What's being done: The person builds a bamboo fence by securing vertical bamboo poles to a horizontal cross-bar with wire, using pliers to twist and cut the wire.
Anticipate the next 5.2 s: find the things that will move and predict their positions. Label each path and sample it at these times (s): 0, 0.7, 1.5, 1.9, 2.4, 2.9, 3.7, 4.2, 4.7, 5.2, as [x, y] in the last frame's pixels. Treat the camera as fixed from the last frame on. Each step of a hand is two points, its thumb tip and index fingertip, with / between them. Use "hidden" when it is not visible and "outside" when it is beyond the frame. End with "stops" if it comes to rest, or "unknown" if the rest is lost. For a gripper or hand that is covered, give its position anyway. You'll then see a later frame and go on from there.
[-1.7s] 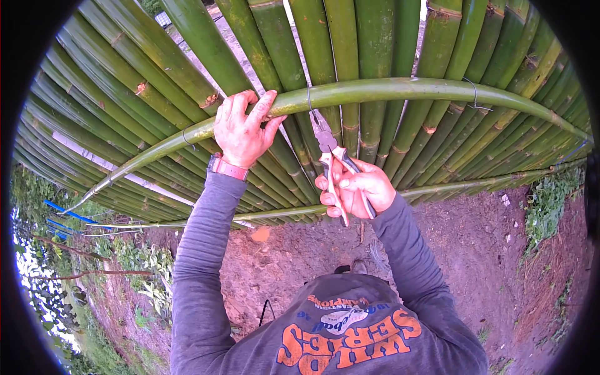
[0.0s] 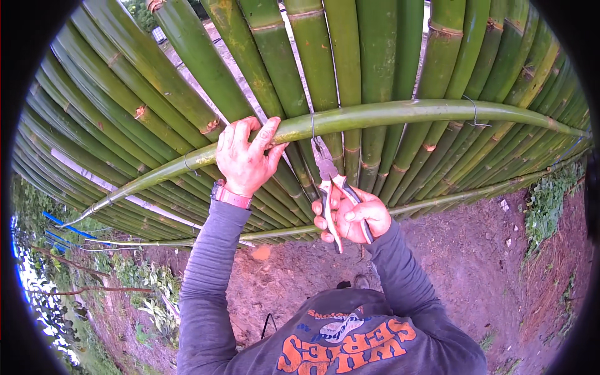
red and black handled pliers: [332, 180] [351, 166] [367, 200] [342, 204] [363, 179] [332, 185] [151, 54] [102, 154] [113, 105] [147, 89]
left hand: [282, 140]/[278, 114] [287, 136]/[285, 112] [293, 141]/[283, 116] [284, 149]/[277, 115] [263, 149]/[249, 122] [248, 103]/[185, 108] [251, 120]/[211, 98] [261, 134]/[245, 113] [268, 134]/[257, 107] [266, 140]/[258, 116]
right hand: [351, 213]/[323, 184] [365, 200]/[359, 176] [375, 238]/[359, 209] [367, 211]/[352, 205] [386, 197]/[379, 192] [339, 212]/[333, 196] [151, 101]/[153, 82] [113, 165]/[114, 152] [120, 128]/[124, 112] [147, 109]/[147, 93]

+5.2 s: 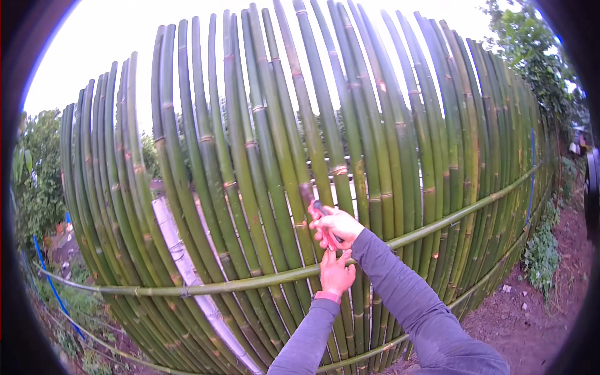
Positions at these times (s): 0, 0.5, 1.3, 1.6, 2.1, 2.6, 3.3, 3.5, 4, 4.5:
red and black handled pliers: [318, 210] [377, 246] [450, 364] outside outside outside outside outside outside outside
left hand: [353, 265]/[347, 252] [345, 270]/[340, 253] [286, 315]/[280, 307] outside outside outside outside outside outside outside
right hand: [315, 221]/[313, 213] [385, 268]/[378, 254] [444, 368]/[445, 373] outside outside outside outside outside outside outside

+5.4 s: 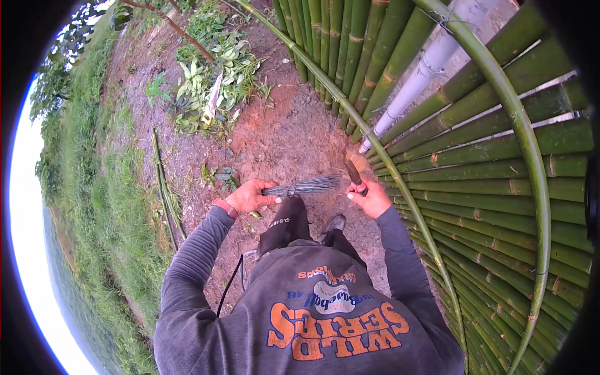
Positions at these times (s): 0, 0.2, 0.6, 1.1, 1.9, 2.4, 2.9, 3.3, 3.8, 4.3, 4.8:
red and black handled pliers: [358, 184] [356, 179] [395, 188] [360, 187] [375, 204] [411, 206] [413, 192] [407, 161] [367, 185] [377, 180] [400, 173]
bundle of cut wire lengths: [294, 188] [294, 177] [272, 146] [254, 82] [261, 103] stops
single piece of tie wire: hidden hidden hidden hidden hidden hidden [427, 135] [461, 101] [504, 51] [520, 44] [463, 9]
left hand: [280, 199]/[281, 195] [279, 184]/[280, 183] [265, 147]/[264, 147] [276, 94]/[265, 92] [360, 135]/[370, 137] [421, 131]/[428, 136] [413, 130]/[423, 111] [421, 126]/[426, 135] [442, 54]/[449, 62] [461, 55]/[469, 58] [433, 41]/[439, 48]
right hand: [351, 194]/[353, 183] [348, 190]/[348, 183] [382, 191]/[384, 189] [351, 191]/[352, 188] [364, 206]/[361, 199] [392, 197]/[398, 197] [389, 180]/[397, 181] [395, 159]/[405, 158] [344, 191]/[366, 168] [352, 193]/[375, 168] [383, 172]/[399, 163]

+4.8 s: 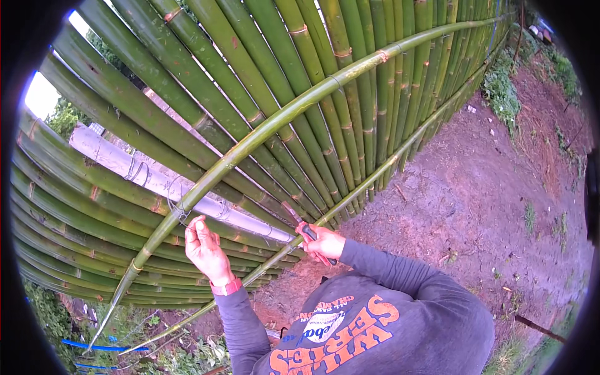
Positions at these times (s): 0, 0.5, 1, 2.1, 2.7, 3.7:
red and black handled pliers: [305, 229] [327, 216] [324, 222] stops
single piece of tie wire: [172, 195] [259, 184] [244, 162] hidden [118, 149] [154, 124]
left hand: [198, 219]/[202, 214] [241, 187]/[223, 184] [239, 178]/[219, 179] [165, 211]/[169, 200] [133, 168]/[131, 160] [162, 135]/[167, 130]
right hand: [304, 244]/[298, 230] [324, 231]/[317, 215] [323, 240]/[315, 226] stops

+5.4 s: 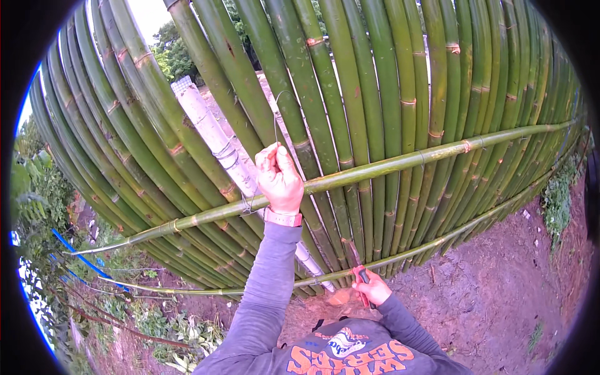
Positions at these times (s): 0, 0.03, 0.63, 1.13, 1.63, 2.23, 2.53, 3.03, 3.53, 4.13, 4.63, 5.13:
red and black handled pliers: [360, 272] [361, 272] [358, 275] [356, 272] [356, 272] [357, 272] [359, 272] [355, 273] [355, 274] [325, 241] [282, 196] [286, 200]
single piece of tie wire: [276, 114] [273, 115] [273, 119] [274, 125] [276, 123] hidden hidden hidden hidden [276, 118] [274, 120] [284, 141]
left hand: [279, 147]/[276, 143] [277, 149]/[273, 145] [274, 133]/[274, 133] [269, 140]/[268, 132] [267, 144]/[277, 133] [276, 120]/[281, 108] [266, 108]/[269, 97] [260, 106]/[272, 97] [268, 79]/[271, 77] [269, 107]/[271, 103] [263, 109]/[274, 105] [280, 139]/[278, 141]
right hand: [354, 283]/[352, 270] [355, 283]/[353, 270] [352, 285]/[350, 271] [351, 283]/[349, 270] [350, 283]/[347, 270] [352, 284]/[350, 270] [354, 283]/[351, 270] [349, 284]/[346, 271] [349, 285]/[347, 272] [330, 260]/[317, 241] [281, 211]/[273, 197] [288, 217]/[276, 199]

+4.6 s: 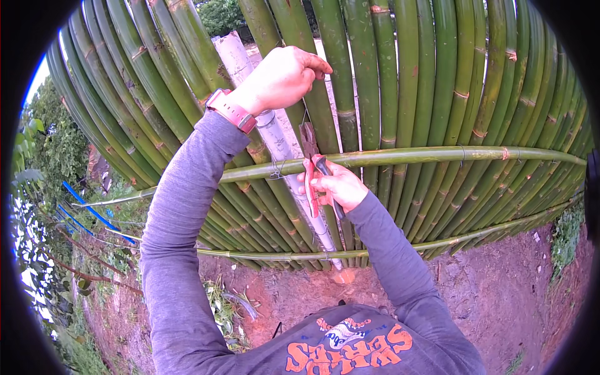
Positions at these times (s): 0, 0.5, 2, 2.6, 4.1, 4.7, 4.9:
red and black handled pliers: [315, 163] [320, 168] [335, 123] [337, 141] [357, 116] [330, 152] [322, 141]
single piece of tie wire: [322, 81] [328, 105] [322, 104] [320, 104] [324, 104] [319, 102] [319, 102]
left hand: [314, 66]/[326, 65] [326, 102]/[322, 104] [345, 115]/[347, 113] [325, 125]/[334, 130] [316, 170]/[320, 173] [335, 141]/[339, 148] [326, 128]/[327, 137]
right hand: [313, 179]/[305, 163] [320, 186]/[308, 165] [345, 142]/[341, 136] [353, 155]/[326, 142] [393, 130]/[378, 93] [347, 180]/[320, 152] [340, 165]/[312, 136]

